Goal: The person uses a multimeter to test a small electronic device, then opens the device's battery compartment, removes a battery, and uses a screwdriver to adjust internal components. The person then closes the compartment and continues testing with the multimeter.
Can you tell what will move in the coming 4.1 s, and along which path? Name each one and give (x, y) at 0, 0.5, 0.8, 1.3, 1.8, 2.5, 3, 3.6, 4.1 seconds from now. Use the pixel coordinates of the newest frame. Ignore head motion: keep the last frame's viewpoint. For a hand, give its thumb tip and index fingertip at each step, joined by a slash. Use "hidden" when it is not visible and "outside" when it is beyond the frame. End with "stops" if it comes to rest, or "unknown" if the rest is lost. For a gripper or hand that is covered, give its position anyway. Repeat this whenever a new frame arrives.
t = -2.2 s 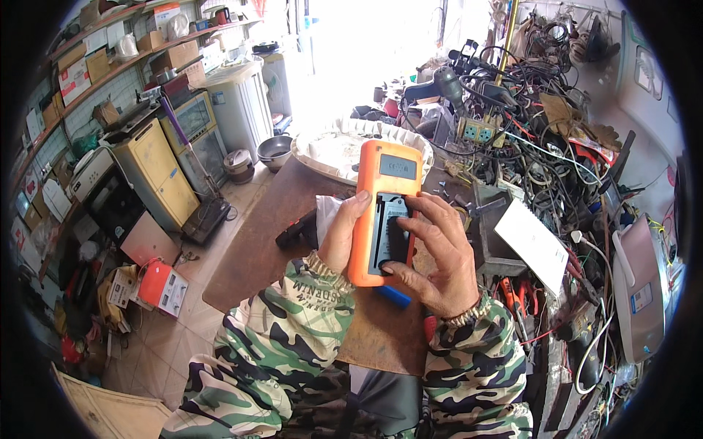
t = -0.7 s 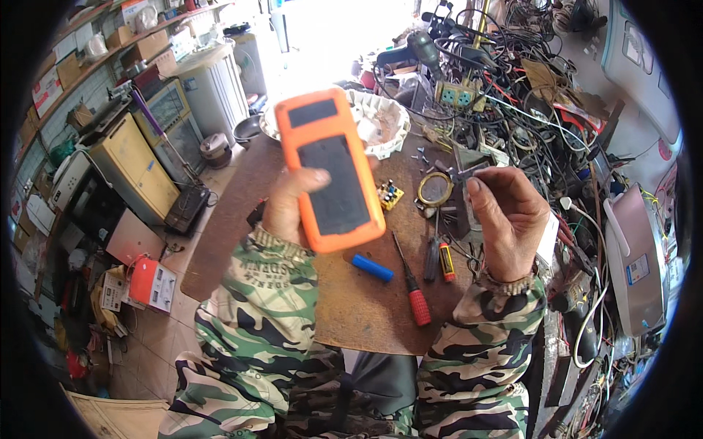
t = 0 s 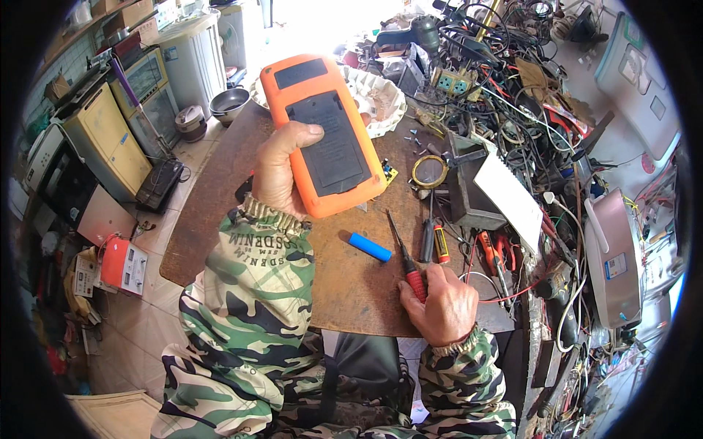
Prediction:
orange multimeter: (323, 136) (366, 170) (371, 202) (353, 179) (349, 178) (339, 165) (342, 166) (303, 139) (306, 142)
red-handled screwdriver: (410, 267) (461, 220) (467, 167) (452, 198) (478, 180) (486, 202) (477, 206) (466, 238) (452, 218)
black-handled screwdriver: (426, 239) (426, 239) (426, 239) (426, 239) (426, 239) (426, 239) (452, 241) (456, 228) (456, 228)
red and yellow cylindrical battery: (442, 243) (442, 243) (442, 243) (442, 243) (442, 243) (442, 243) (462, 246) hidden hidden
left hand: (316, 130)/(339, 98) (368, 171)/(379, 148) (381, 199)/(384, 171) (356, 173)/(360, 147) (350, 166)/(352, 144) (334, 151)/(336, 124) (337, 148)/(337, 124) (289, 121)/(283, 99) (291, 122)/(285, 101)
right hand: (405, 286)/(427, 279) (457, 228)/(465, 232) (462, 184)/(462, 188) (435, 216)/(440, 212) (463, 196)/(467, 194) (475, 201)/(484, 202) (476, 200)/(486, 204) (457, 248)/(480, 238) (443, 235)/(457, 215)

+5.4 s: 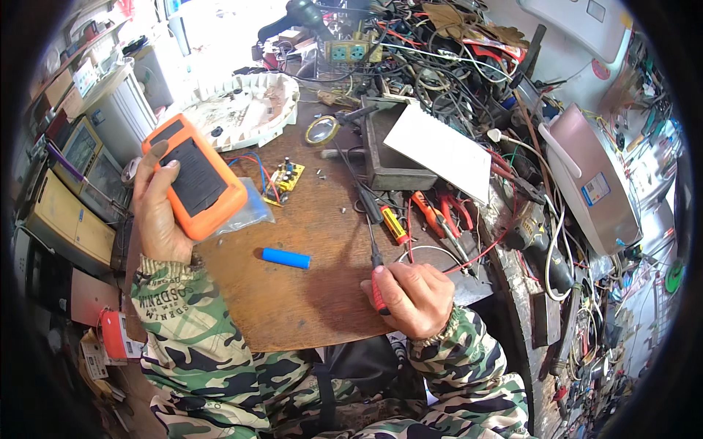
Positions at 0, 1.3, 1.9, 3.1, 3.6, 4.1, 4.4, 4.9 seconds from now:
orange multimeter: (194, 177) (226, 182) (234, 187) (272, 195) (289, 216) stops
red-handled screwdriver: (377, 266) (485, 344) (429, 279) (345, 153) (312, 194) (330, 192) (330, 189) (317, 208)
left hand: (170, 165)/(167, 141) (203, 169)/(204, 145) (215, 168)/(216, 145) (270, 200)/(240, 131) (292, 215)/(270, 151) (297, 216)/(277, 148) stops
right hand: (377, 283)/(382, 268) (476, 328)/(493, 321) (428, 287)/(425, 271) (323, 177)/(318, 161) (307, 205)/(304, 192) (311, 208)/(315, 196) (312, 208)/(317, 198) (313, 216)/(308, 199)

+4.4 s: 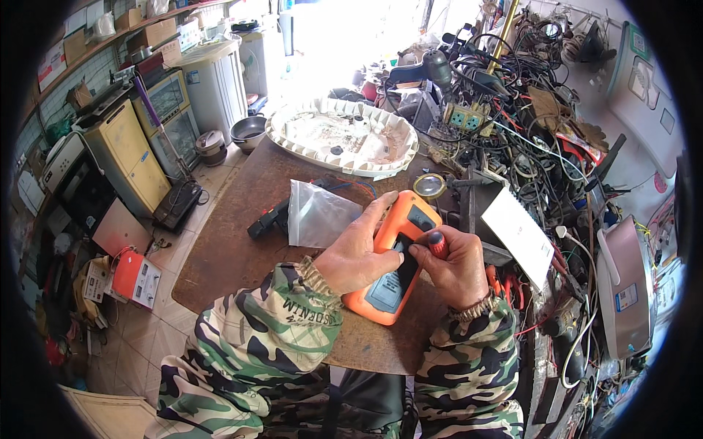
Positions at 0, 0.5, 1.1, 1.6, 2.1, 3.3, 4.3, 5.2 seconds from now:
red-handled screwdriver: (433, 243) (418, 255) (408, 266) (505, 204) (465, 192) (447, 204) (441, 206) (444, 190)
left hand: (401, 258)/(400, 193) (400, 257)/(396, 195) (393, 253)/(385, 206) (393, 243)/(384, 202) (391, 241)/(392, 218) (396, 238)/(395, 217) (396, 248)/(393, 217) (396, 240)/(391, 211)
right hand: (412, 253)/(419, 246) (411, 260)/(413, 245) (409, 271)/(402, 245) (473, 194)/(492, 179) (456, 167)/(469, 139) (446, 197)/(450, 156) (442, 197)/(439, 144) (442, 177)/(463, 118)

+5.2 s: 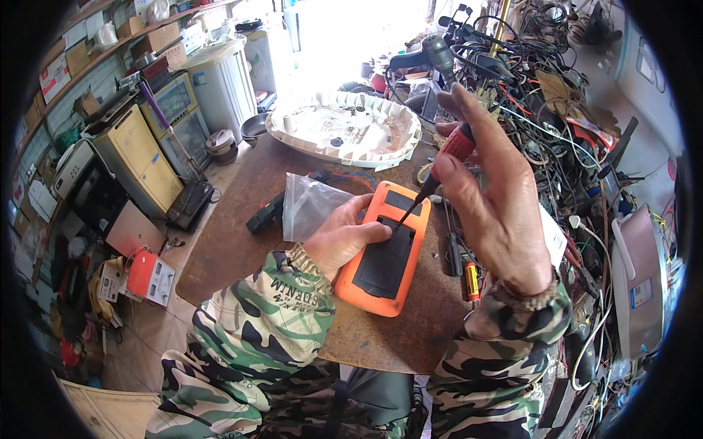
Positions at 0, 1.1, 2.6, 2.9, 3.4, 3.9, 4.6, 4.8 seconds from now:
orange multimeter: (383, 249) (383, 247) (373, 231) (371, 210) (371, 207) (367, 206) stops
red-handled screwdriver: (435, 177) (432, 183) (488, 149) (468, 196) (424, 245) hidden hidden hidden
left hand: (394, 231)/(392, 203) (391, 231)/(389, 200) (371, 211)/(368, 178) (359, 185)/(362, 152) (352, 183)/(355, 147) (347, 184)/(348, 144) (333, 169)/(350, 148) (328, 170)/(365, 169)
right hand: (432, 163)/(452, 100) (434, 169)/(445, 106) (491, 128)/(499, 99) (463, 195)/(471, 189) (413, 242)/(430, 234) (383, 257)/(382, 218) (384, 244)/(376, 216) (385, 244)/(376, 216)

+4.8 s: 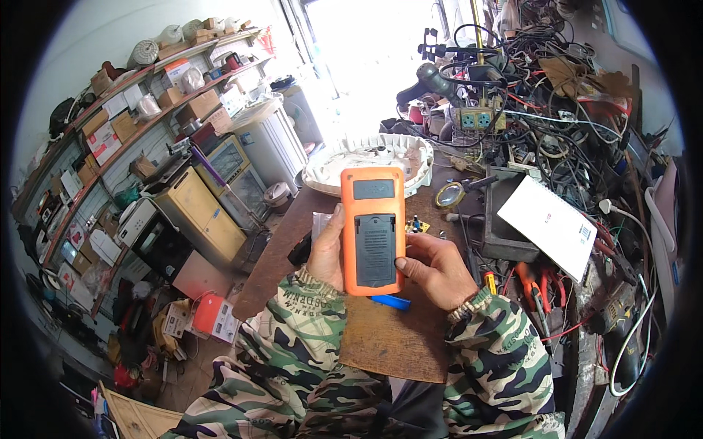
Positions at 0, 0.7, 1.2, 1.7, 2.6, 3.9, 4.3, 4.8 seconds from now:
orange multimeter: (373, 230) (376, 232) (372, 233) (371, 233) (375, 234) (387, 241) (373, 236) (367, 233)
left hand: (337, 205)/(373, 199) (337, 202)/(379, 201) (334, 201)/(377, 201) (335, 202)/(379, 200) (335, 202)/(378, 202) (353, 210)/(392, 209) (332, 202)/(378, 202) (326, 199)/(372, 197)
right hand: (397, 262)/(391, 239) (401, 263)/(395, 242) (399, 263)/(393, 243) (397, 265)/(393, 242) (398, 266)/(394, 243) (398, 273)/(400, 254) (401, 261)/(403, 245) (402, 258)/(404, 244)

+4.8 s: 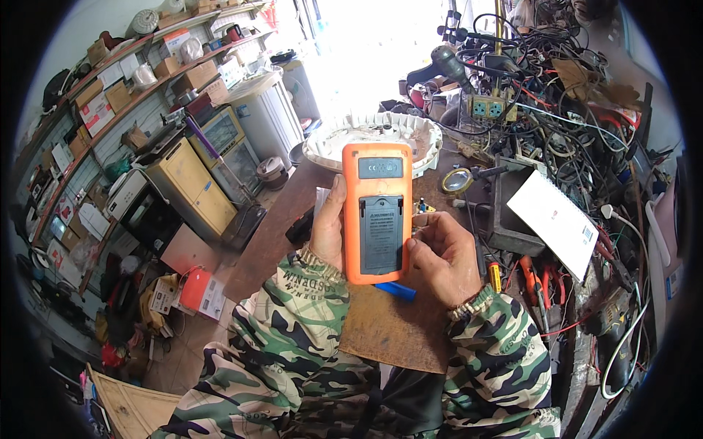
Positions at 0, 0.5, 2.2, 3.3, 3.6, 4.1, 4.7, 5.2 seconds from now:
orange multimeter: (378, 213) (375, 210) (384, 212) (517, 164) (583, 160) (624, 181) (592, 160) (606, 171)
white spiral notebook: (555, 223) (555, 223) (555, 223) (555, 223) (555, 223) (555, 223) (583, 245) (441, 123)
left hand: (338, 174)/(385, 175) (332, 171)/(383, 172) (341, 181)/(385, 173) (287, 149)/(297, 140) (349, 171)/(351, 160) (478, 218)/(474, 204) (520, 197)/(516, 180) (378, 105)/(378, 110)
right hand: (412, 241)/(414, 227) (408, 245)/(409, 236) (387, 263)/(408, 220) (528, 186)/(512, 169) (593, 179)/(577, 158) (623, 193)/(618, 175) (582, 183)/(577, 164) (604, 190)/(596, 171)

